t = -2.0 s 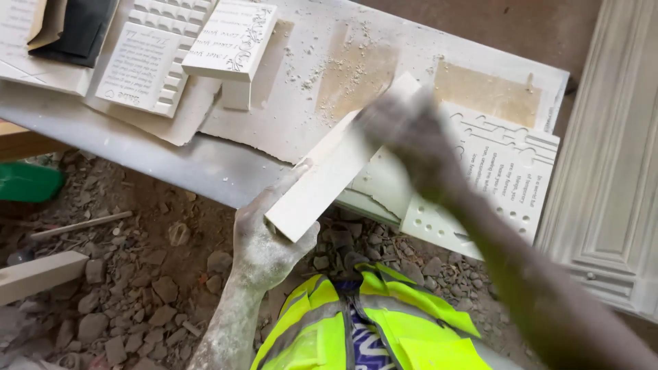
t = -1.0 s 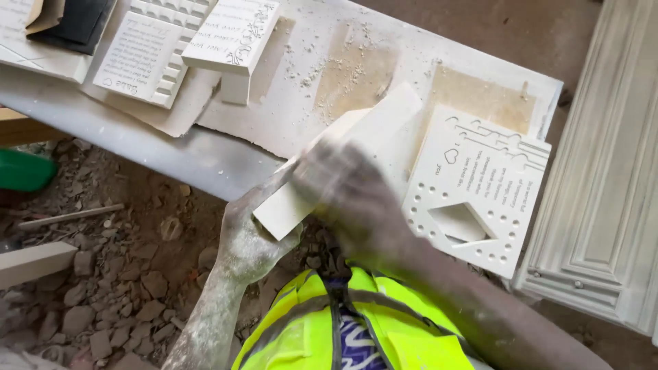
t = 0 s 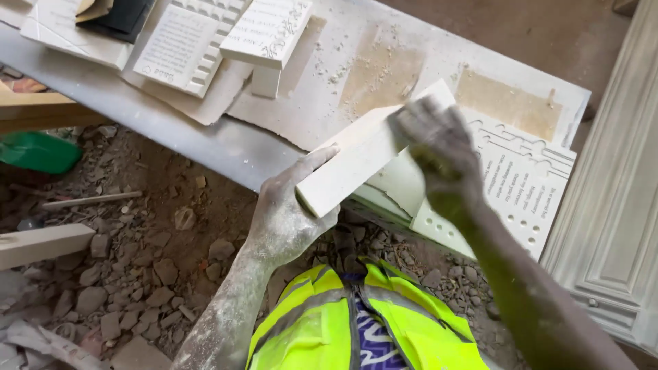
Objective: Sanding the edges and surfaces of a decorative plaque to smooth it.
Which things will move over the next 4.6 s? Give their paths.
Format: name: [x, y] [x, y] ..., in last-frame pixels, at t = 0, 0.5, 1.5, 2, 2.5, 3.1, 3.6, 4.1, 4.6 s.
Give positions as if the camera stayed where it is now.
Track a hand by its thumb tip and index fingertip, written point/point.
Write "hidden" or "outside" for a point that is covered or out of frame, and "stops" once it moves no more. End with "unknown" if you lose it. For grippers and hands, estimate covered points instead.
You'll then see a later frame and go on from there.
white plaque with bar base: [368, 146] [367, 150] [366, 141] [355, 160] [348, 174] [260, 180] [240, 152] [250, 84] [311, 86]
folded dark sandpaper piece: [403, 125] [390, 129] [452, 147] [482, 156] [389, 171] [311, 189] [266, 168] [288, 125] [306, 151]
left hand: [339, 208]/[332, 149] [340, 210]/[333, 154] [328, 212]/[322, 150] [322, 219]/[309, 170] [317, 246]/[336, 196] [221, 266]/[224, 224] outside [175, 88]/[236, 91] [268, 77]/[296, 83]
right hand: [399, 155]/[383, 133] [376, 166]/[361, 151] [365, 231]/[353, 228] [492, 129]/[476, 132] [417, 157]/[398, 154] [322, 187]/[328, 170] [268, 167]/[285, 151] [293, 123]/[309, 106] [321, 148]/[310, 145]

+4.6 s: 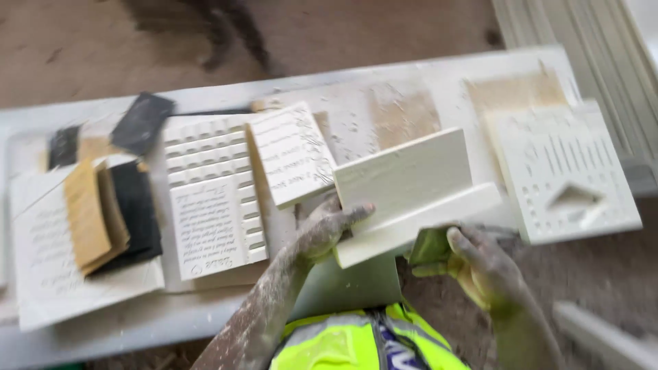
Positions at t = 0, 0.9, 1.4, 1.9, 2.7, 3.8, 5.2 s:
white plaque with bar base: [409, 190] [406, 203] [407, 198] [414, 196] [411, 197] [414, 195] [407, 202]
folded dark sandpaper piece: [432, 246] [363, 251] hidden hidden hidden [413, 221] hidden
left hand: [373, 209]/[376, 191] [365, 203]/[366, 194] [363, 211]/[361, 200] [367, 199]/[360, 188] [374, 204]/[358, 187] [372, 199]/[347, 188] [366, 198]/[358, 190]
right hand: [450, 236]/[425, 236] [364, 265]/[366, 246] [357, 281]/[358, 261] [351, 275]/[350, 254] [435, 236]/[442, 235] [409, 244]/[410, 228] [402, 258]/[394, 244]

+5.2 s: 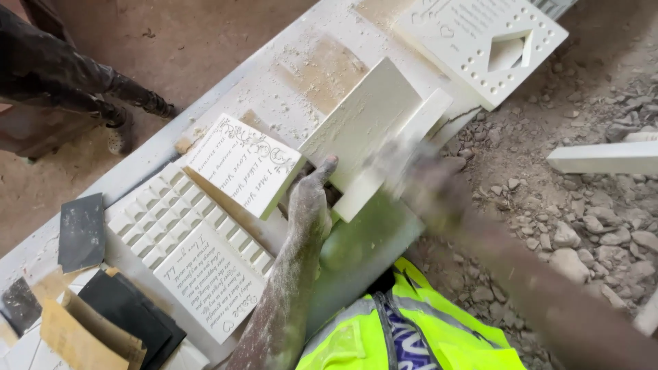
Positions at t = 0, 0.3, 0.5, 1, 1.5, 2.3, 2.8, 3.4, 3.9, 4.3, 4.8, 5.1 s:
white plaque with bar base: [370, 132] [371, 122] [370, 130] [365, 136] [364, 126] [369, 122] [368, 124] [370, 128] [373, 131] [387, 117] [399, 113] [399, 113]
folded dark sandpaper piece: hidden hidden hidden hidden hidden hidden hidden [451, 172] [443, 194] [429, 191] [432, 183] [444, 188]
left hand: [332, 151]/[322, 150] [330, 134]/[319, 135] [329, 144]/[320, 141] [330, 161]/[319, 157] [330, 156]/[318, 154] [336, 155]/[319, 150] [333, 152]/[320, 148] [339, 136]/[317, 137] [326, 148]/[296, 141] [338, 133]/[305, 117] [357, 143]/[306, 121] [396, 182]/[347, 145]
right hand: [397, 180]/[382, 173] [396, 165]/[397, 175] [388, 203]/[385, 200] [348, 240]/[341, 223] [410, 164]/[410, 153] [362, 187]/[358, 181] [358, 187]/[357, 188] [474, 161]/[454, 154] [470, 184]/[451, 178] [454, 177]/[439, 173] [455, 165]/[437, 165] [462, 165]/[447, 168]

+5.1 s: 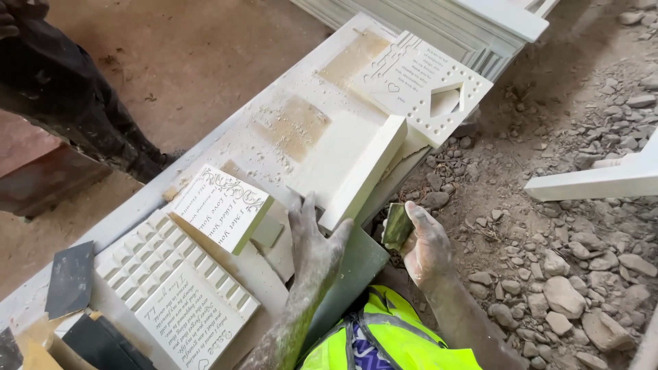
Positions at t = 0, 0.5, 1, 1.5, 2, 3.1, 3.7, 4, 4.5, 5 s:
white plaque with bar base: [350, 164] [346, 167] [346, 125] [357, 134] [324, 124] [320, 112] [310, 101] stops
folded dark sandpaper piece: [398, 225] [389, 221] [397, 193] [460, 156] [381, 150] [354, 112] [349, 110] [351, 112] [349, 112] [358, 88]
left hand: [349, 221]/[308, 192] [345, 219]/[322, 207] [379, 163]/[355, 133] [419, 182]/[370, 155] [410, 155]/[381, 100] [379, 101]/[369, 78] [386, 98]/[375, 83] [380, 106]/[379, 93] [389, 96]/[385, 79] [385, 101]/[375, 88]
right hand: [409, 204]/[400, 207] [403, 200]/[400, 199] [414, 177]/[401, 169] [469, 140]/[473, 146] [373, 166]/[381, 141] [353, 147]/[363, 105] [355, 148]/[366, 122] [351, 153]/[356, 106] [355, 144]/[359, 102] [361, 123]/[358, 99]

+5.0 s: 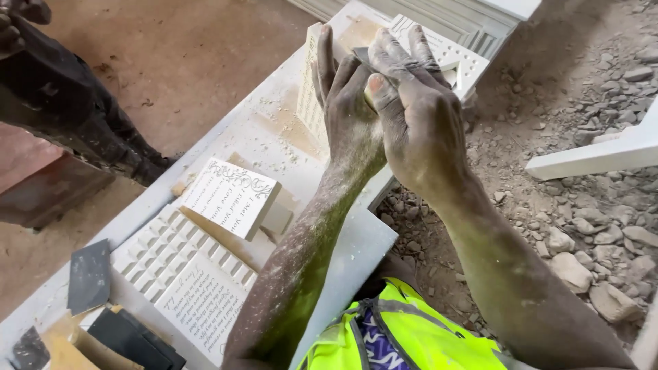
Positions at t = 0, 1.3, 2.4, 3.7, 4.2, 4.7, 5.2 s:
white plaque with bar base: [319, 87] [315, 104] [320, 105] [335, 82] [351, 79] stops
folded dark sandpaper piece: [365, 59] [364, 79] [379, 51] [390, 185] [389, 135] [380, 145] [376, 118]
left hand: [388, 77]/[378, 66] [387, 74]/[382, 63] [375, 78]/[374, 64] [397, 101]/[395, 74] [415, 128]/[409, 93] [410, 121]/[407, 85] [420, 131]/[415, 93]
right hand: [371, 91]/[364, 72] [373, 111]/[374, 69] [386, 78]/[379, 51] [405, 179]/[376, 174] [411, 170]/[406, 125] [394, 179]/[385, 131] [391, 157]/[385, 111]

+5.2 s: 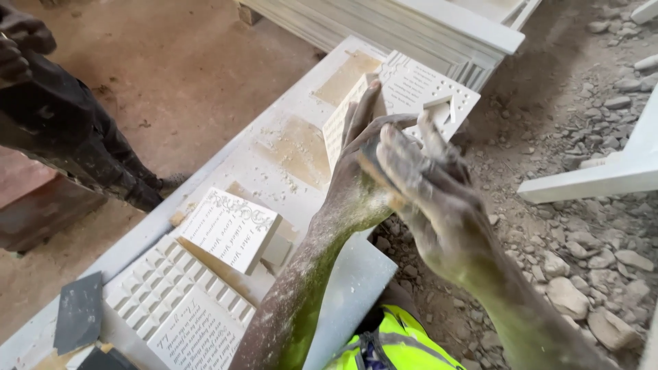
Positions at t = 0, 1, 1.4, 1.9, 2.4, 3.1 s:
white plaque with bar base: [352, 123] [346, 124] [345, 128] [344, 127] [351, 128] [339, 133]
folded dark sandpaper piece: [376, 162] [369, 185] [390, 151] [384, 156] [346, 259] [392, 171]
left hand: [418, 172]/[413, 136] [405, 189]/[408, 131] [402, 155]/[399, 125] [402, 179]/[397, 135] [388, 166]/[391, 132] [414, 177]/[408, 145]
right hand: [392, 198]/[386, 157] [391, 205]/[382, 170] [396, 195]/[381, 173] [390, 196]/[375, 163] [388, 246]/[382, 204] [409, 213]/[401, 173]

